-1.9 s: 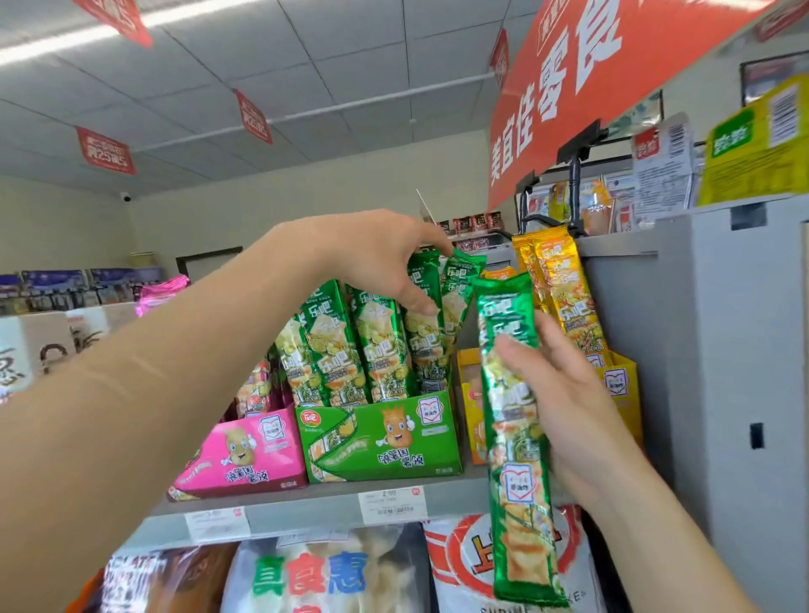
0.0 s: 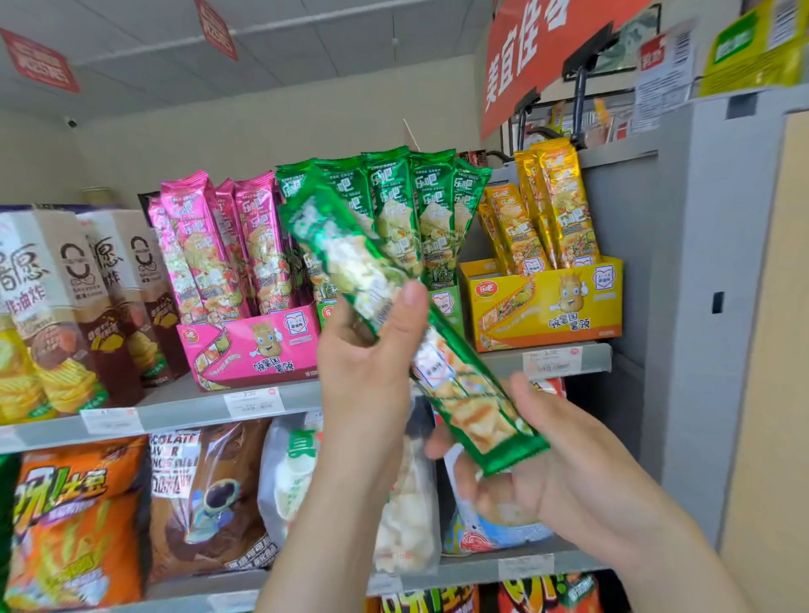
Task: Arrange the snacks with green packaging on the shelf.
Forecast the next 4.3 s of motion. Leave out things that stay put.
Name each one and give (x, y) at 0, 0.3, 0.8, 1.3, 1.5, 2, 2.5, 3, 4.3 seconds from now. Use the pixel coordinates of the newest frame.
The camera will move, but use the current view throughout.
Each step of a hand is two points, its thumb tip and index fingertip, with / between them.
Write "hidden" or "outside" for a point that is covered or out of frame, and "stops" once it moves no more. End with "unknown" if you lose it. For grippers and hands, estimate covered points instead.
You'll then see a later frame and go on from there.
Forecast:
green snack packet: hidden (390, 316) (404, 273) (385, 287) (402, 306) (370, 277) (375, 289) (385, 306) (474, 134)

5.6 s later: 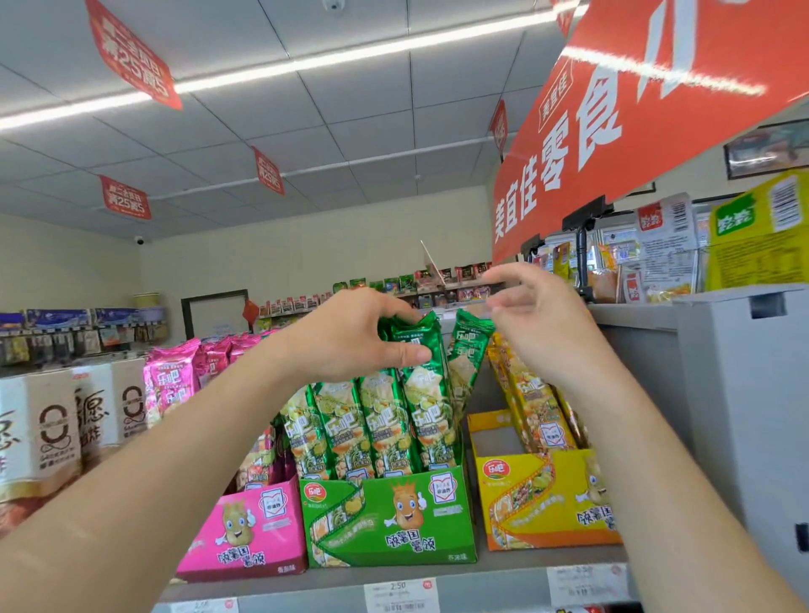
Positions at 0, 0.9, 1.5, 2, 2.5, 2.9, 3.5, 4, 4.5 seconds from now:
green snack packet: (465, 364) (500, 295) outside outside outside outside outside outside (330, 592)
left hand: (431, 352)/(421, 308) (458, 342)/(436, 296) (426, 506)/(436, 489) (339, 451)/(352, 454) (285, 444)/(324, 415) (414, 576)/(379, 468) outside/(418, 579) (365, 598)/(392, 539) (334, 589)/(371, 532)
right hand: (492, 304)/(473, 271) (514, 231)/(537, 182) (442, 578)/(458, 487) unknown

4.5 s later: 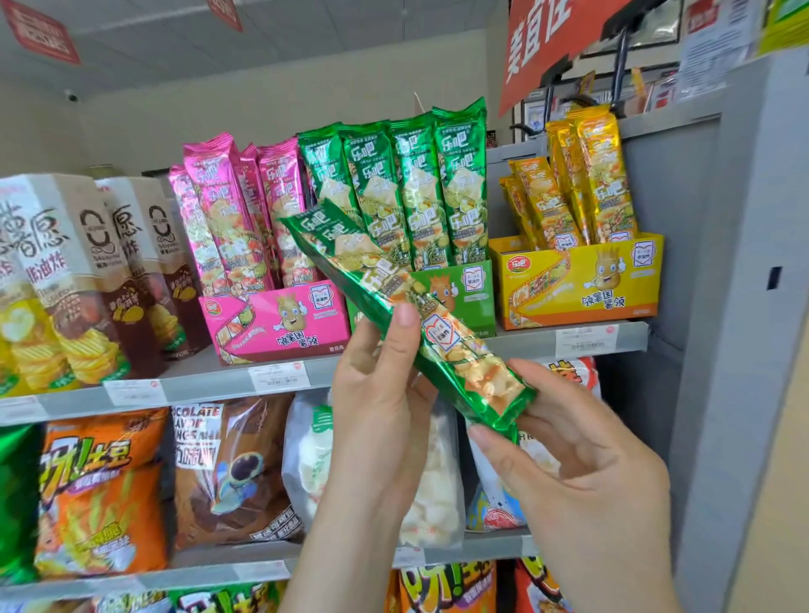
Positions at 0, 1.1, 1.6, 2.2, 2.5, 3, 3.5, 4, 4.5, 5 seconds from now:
green snack packet: (464, 190) (464, 190) (464, 190) (471, 196) (464, 203) (464, 197) (464, 205) (465, 203) (483, 205) (480, 207)
green snack packet: (407, 313) (433, 313) (495, 282) (605, 83) (542, 77) (459, 200) (476, 189) hidden hidden hidden
left hand: (413, 308)/(424, 293) (430, 415)/(405, 338) (507, 476)/(434, 430) (499, 181)/(480, 110) (471, 199)/(464, 156) (472, 198)/(469, 171) (478, 191)/(477, 124) (443, 159)/(463, 108) (472, 138)/(468, 155) (458, 135)/(455, 148)
right hand: (466, 441)/(496, 358) (423, 347)/(441, 282) (491, 277)/(535, 331) (587, 98)/(633, 62) (524, 83)/(547, 62) (462, 215)/(462, 196) (470, 208)/(456, 194) (432, 181)/(463, 99) (462, 185)/(462, 124) (452, 162)/(466, 136)

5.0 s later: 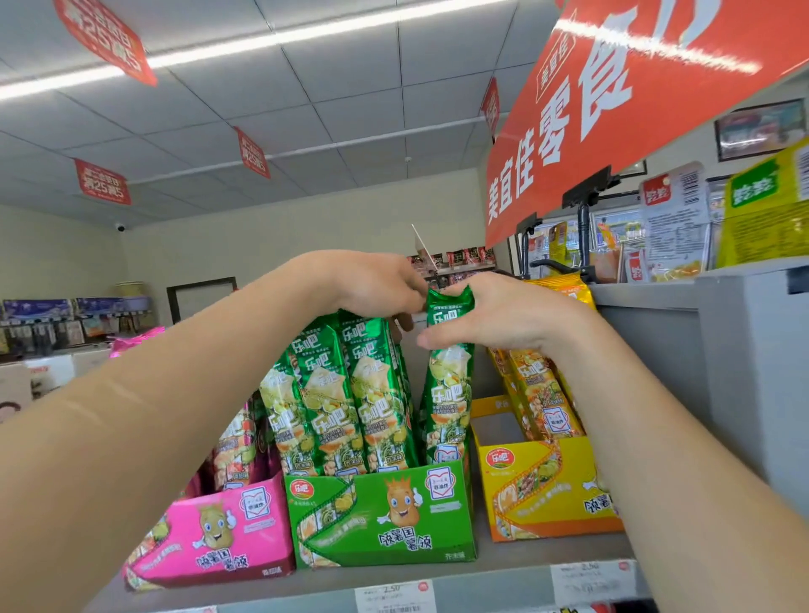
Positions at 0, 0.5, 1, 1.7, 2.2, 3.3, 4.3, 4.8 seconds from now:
green snack packet: (447, 386) (455, 382) (452, 383) (437, 379) (428, 384) stops
green snack packet: hidden hidden (394, 295) (366, 238) (324, 170) (326, 575) (328, 609) (367, 601)
left hand: (422, 306)/(422, 314) (377, 296)/(401, 316) (403, 273)/(412, 273) (367, 186)/(361, 159) (224, 53)/(195, 26) (264, 307)/(273, 359) (255, 428)/(309, 431) (329, 444)/(333, 386)
right hand: (412, 340)/(435, 299) (418, 325)/(428, 280) (419, 318)/(443, 281) (433, 269)/(427, 298) (426, 290)/(418, 285) outside/(349, 561) outside/(372, 597) outside

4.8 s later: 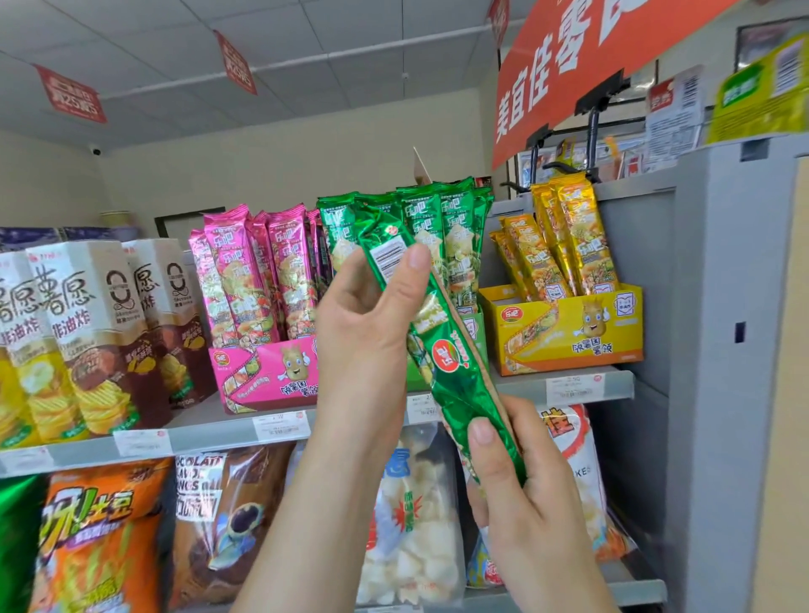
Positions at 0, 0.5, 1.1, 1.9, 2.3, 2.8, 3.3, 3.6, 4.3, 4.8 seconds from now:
green snack packet: (442, 348) (441, 343) (427, 340) (383, 331) (376, 333) (485, 342) (503, 347) (509, 318) (527, 112) (475, 188)
left hand: (422, 248)/(400, 238) (475, 342)/(459, 340) (475, 370)/(463, 336) (398, 338)/(399, 327) (367, 350)/(374, 335) (482, 449)/(482, 395) (519, 449)/(473, 433) (503, 445)/(455, 458) (521, 109)/outside (484, 144)/(476, 85)
right hand: (485, 433)/(456, 407) (510, 384)/(462, 387) (514, 417)/(457, 395) (501, 437)/(486, 403) (460, 498)/(415, 458) (470, 311)/(533, 203) (525, 226)/(530, 218) (510, 220)/(520, 191) (499, 152)/outside (519, 145)/(518, 119)

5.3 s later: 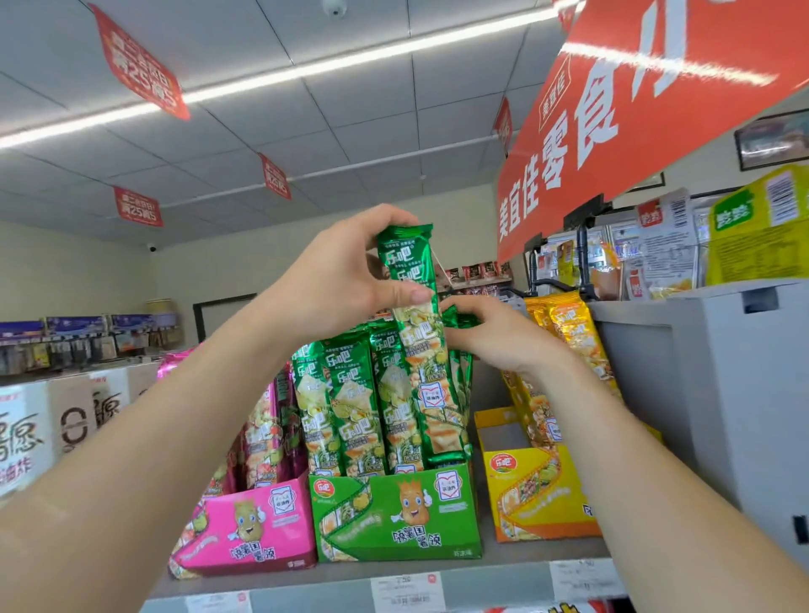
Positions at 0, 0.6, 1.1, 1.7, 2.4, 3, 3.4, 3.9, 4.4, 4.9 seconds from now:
green snack packet: (425, 344) (434, 374) (448, 413) (448, 397) (435, 396) (436, 395) (401, 411) stops
green snack packet: hidden hidden hidden hidden hidden (368, 277) (266, 243) (240, 389) (284, 474) (253, 490)
left hand: (430, 296)/(422, 236) (445, 329)/(444, 278) (471, 378)/(440, 294) (449, 363)/(410, 344) (409, 308)/(413, 304) (349, 214)/(348, 223) (120, 166)/(147, 167) (50, 265)/(67, 270) (232, 359)/(202, 330) (292, 531)/(300, 495)
right hand: (421, 327)/(419, 314) (426, 334)/(420, 305) (454, 280)/(416, 295) (417, 336)/(431, 326) (424, 323)/(436, 329) (423, 324)/(427, 310) (414, 308)/(419, 276) (333, 436)/(286, 400) (307, 584)/(328, 480) outside/(294, 545)

